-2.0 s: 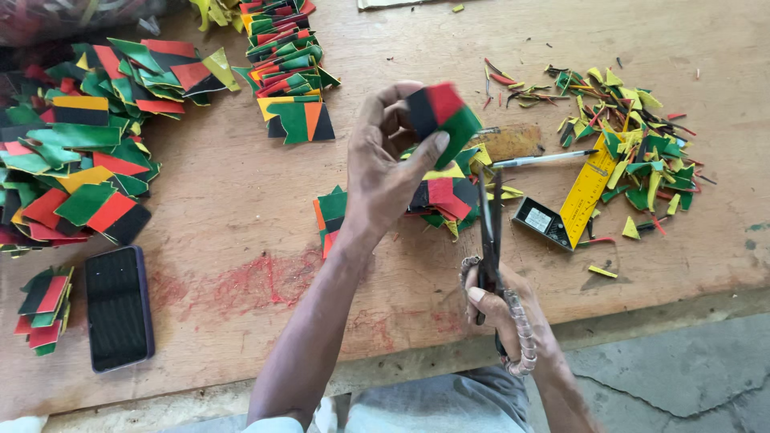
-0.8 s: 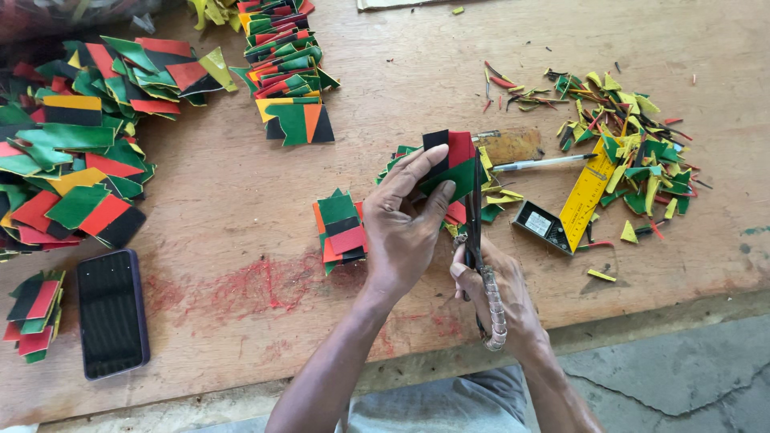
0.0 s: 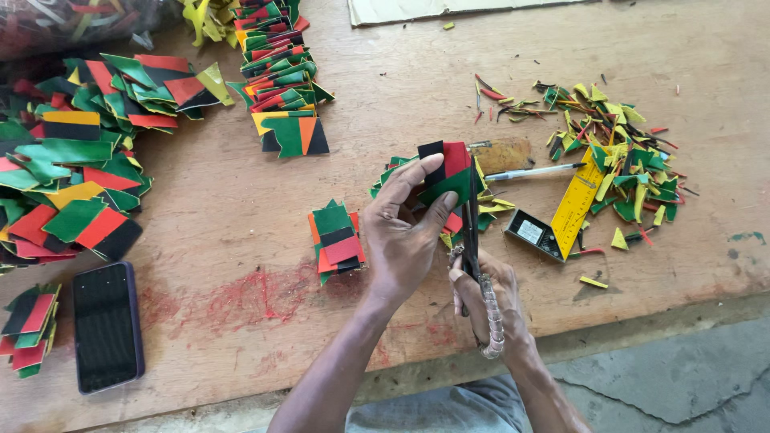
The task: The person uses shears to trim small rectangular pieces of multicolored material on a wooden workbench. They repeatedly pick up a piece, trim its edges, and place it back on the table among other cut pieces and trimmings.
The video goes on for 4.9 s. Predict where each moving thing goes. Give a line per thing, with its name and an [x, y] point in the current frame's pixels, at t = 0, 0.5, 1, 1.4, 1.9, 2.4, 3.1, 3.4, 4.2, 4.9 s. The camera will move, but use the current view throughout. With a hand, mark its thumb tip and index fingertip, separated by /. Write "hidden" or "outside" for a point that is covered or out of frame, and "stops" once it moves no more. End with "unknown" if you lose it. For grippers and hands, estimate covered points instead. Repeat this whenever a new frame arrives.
green, red and black patch: [446, 173] [447, 173] [449, 174] [438, 181] [452, 194] [451, 197] [450, 207] [442, 180] [435, 177] [437, 186]
left hand: [454, 198]/[440, 157] [455, 197]/[441, 156] [456, 199]/[442, 157] [455, 195]/[444, 159] [467, 214]/[460, 173] [466, 214]/[460, 173] [458, 206]/[454, 186] [441, 190]/[440, 189] [445, 196]/[430, 155] [451, 210]/[439, 166]

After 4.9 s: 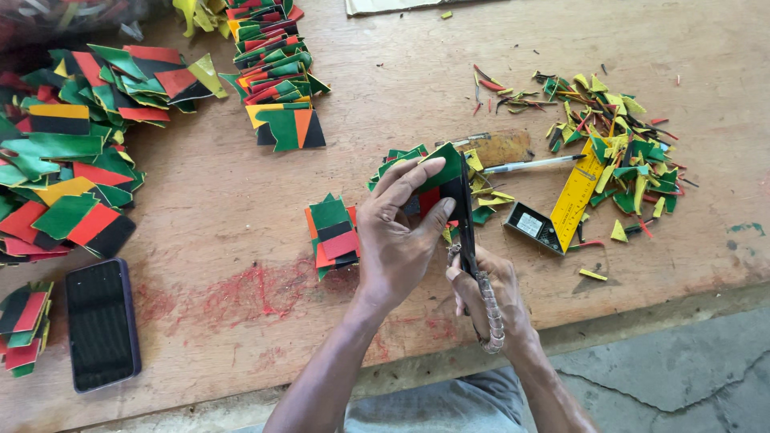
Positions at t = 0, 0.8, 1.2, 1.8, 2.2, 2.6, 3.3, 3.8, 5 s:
large shears with wrapped handles: [469, 249] [472, 250] [484, 242] [481, 242] [494, 241] [490, 245] [489, 247] [473, 256] [465, 255]
green, red and black patch: [438, 180] [442, 181] [464, 193] [466, 203] [346, 218] [331, 227] stops
green, red and black patch with yellow back: [422, 175] [422, 175] [422, 175] [422, 175] [422, 175] [441, 190] [431, 145] [416, 176] [406, 193]
left hand: [452, 204]/[440, 160] [456, 207]/[446, 162] [475, 224]/[468, 176] [476, 227]/[471, 181] [353, 222]/[344, 197] [425, 224]/[422, 184] [397, 146]/[396, 125] [416, 175]/[417, 157] [447, 207]/[432, 155]
right hand: [451, 270]/[453, 278] [452, 266]/[454, 281] [459, 258]/[463, 269] [462, 260]/[459, 277] [476, 259]/[474, 276] [471, 261]/[470, 279] [469, 263]/[472, 281] [454, 282]/[460, 295] [443, 277]/[452, 282]

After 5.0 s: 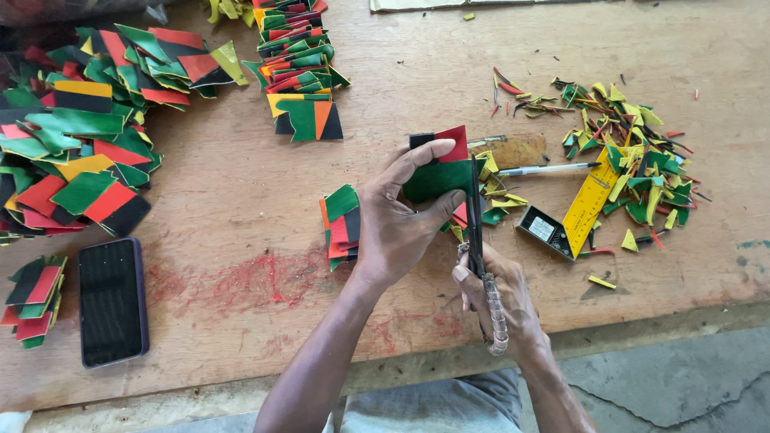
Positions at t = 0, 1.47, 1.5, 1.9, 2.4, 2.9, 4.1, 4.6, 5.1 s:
green, red and black patch with yellow back: [439, 166] [441, 164] [442, 164] [445, 164] [450, 170] [456, 175] [453, 177] stops
left hand: [464, 198]/[452, 144] [464, 199]/[458, 139] [465, 198]/[458, 139] [467, 201]/[461, 141] [468, 206]/[465, 144] [474, 213]/[469, 153] [426, 176]/[455, 167] [457, 190]/[451, 154] [455, 191]/[452, 152]

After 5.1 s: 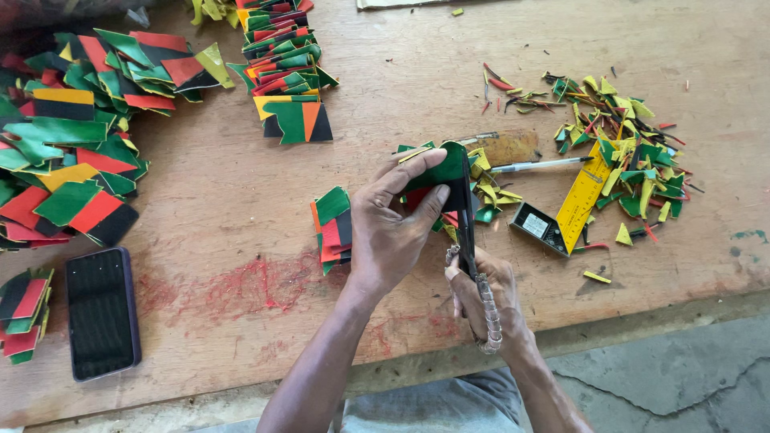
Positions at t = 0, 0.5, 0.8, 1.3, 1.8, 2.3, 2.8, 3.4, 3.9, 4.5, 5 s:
large shears with wrapped handles: [467, 248] [470, 245] [476, 242] [474, 242] [475, 243] [479, 240] [489, 247] [494, 248] [493, 243] [503, 232] [475, 217]
green, red and black patch with yellow back: [436, 177] [441, 180] [450, 185] [449, 180] [451, 182] [455, 188] [466, 213] [338, 226] [332, 227] stops
green, red and black patch: hidden hidden hidden hidden hidden hidden hidden [461, 203] [461, 203] [444, 191] [436, 183]
left hand: [445, 191]/[441, 153] [454, 190]/[449, 157] [458, 197]/[455, 160] [457, 193]/[454, 155] [459, 195]/[456, 157] [464, 204]/[464, 164] [478, 224]/[479, 185] [364, 236]/[337, 194] [450, 214]/[439, 178] [425, 201]/[412, 188] [423, 190]/[405, 187]
right hand: [447, 268]/[450, 278] [449, 266]/[452, 270] [453, 262]/[455, 266] [451, 260]/[452, 263] [456, 258]/[452, 266] [456, 259]/[457, 264] [468, 261]/[465, 278] [476, 266]/[478, 284] [477, 262]/[481, 279] [480, 245]/[482, 260] [456, 234]/[458, 249]

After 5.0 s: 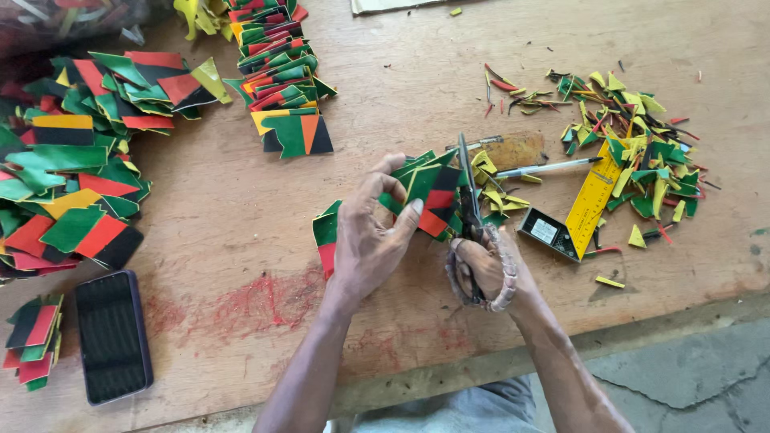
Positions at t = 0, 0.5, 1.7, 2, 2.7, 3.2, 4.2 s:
large shears with wrapped handles: [474, 226] [495, 268] [454, 274] stops
green, red and black patch: [431, 196] [402, 183] [412, 189] stops
left hand: [417, 205]/[399, 203] [387, 185]/[387, 176] [427, 205]/[403, 158] [427, 207]/[406, 160] stops
right hand: [456, 244]/[458, 259] [474, 291]/[478, 294] [443, 299]/[442, 301] [441, 297]/[444, 299] [443, 296]/[446, 306] [446, 305]/[448, 308] [446, 304]/[449, 308]

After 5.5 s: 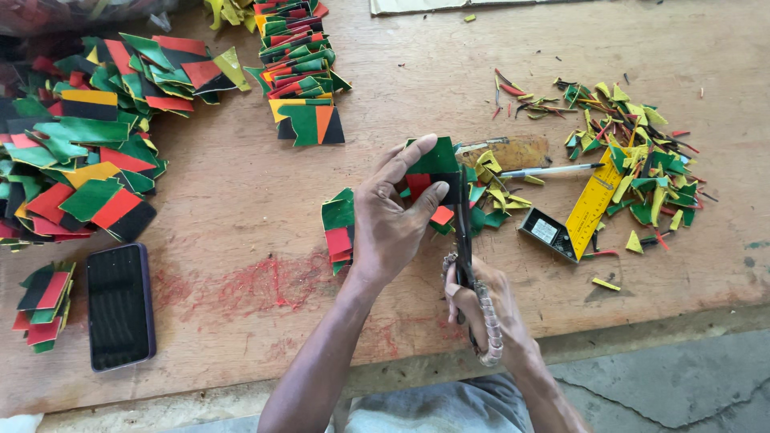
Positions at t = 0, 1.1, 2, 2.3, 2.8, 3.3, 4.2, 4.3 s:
large shears with wrapped handles: [464, 257] [464, 256] [467, 245] [468, 245] [468, 244] [478, 244] [480, 249] [483, 240]
green, red and black patch: [432, 171] [432, 170] [437, 172] [437, 175] [438, 173] [452, 187] [454, 193] [450, 189]
left hand: [446, 187]/[432, 137] [445, 188]/[433, 138] [450, 197]/[439, 142] [453, 196]/[440, 141] [453, 193]/[441, 138] [463, 212]/[456, 153] [469, 216]/[461, 159] [463, 211]/[447, 149]
right hand: [449, 282]/[450, 286] [452, 274]/[455, 290] [448, 266]/[450, 272] [451, 267]/[452, 273] [452, 261]/[453, 279] [456, 262]/[456, 267] [460, 266]/[460, 291] [463, 262]/[460, 277]

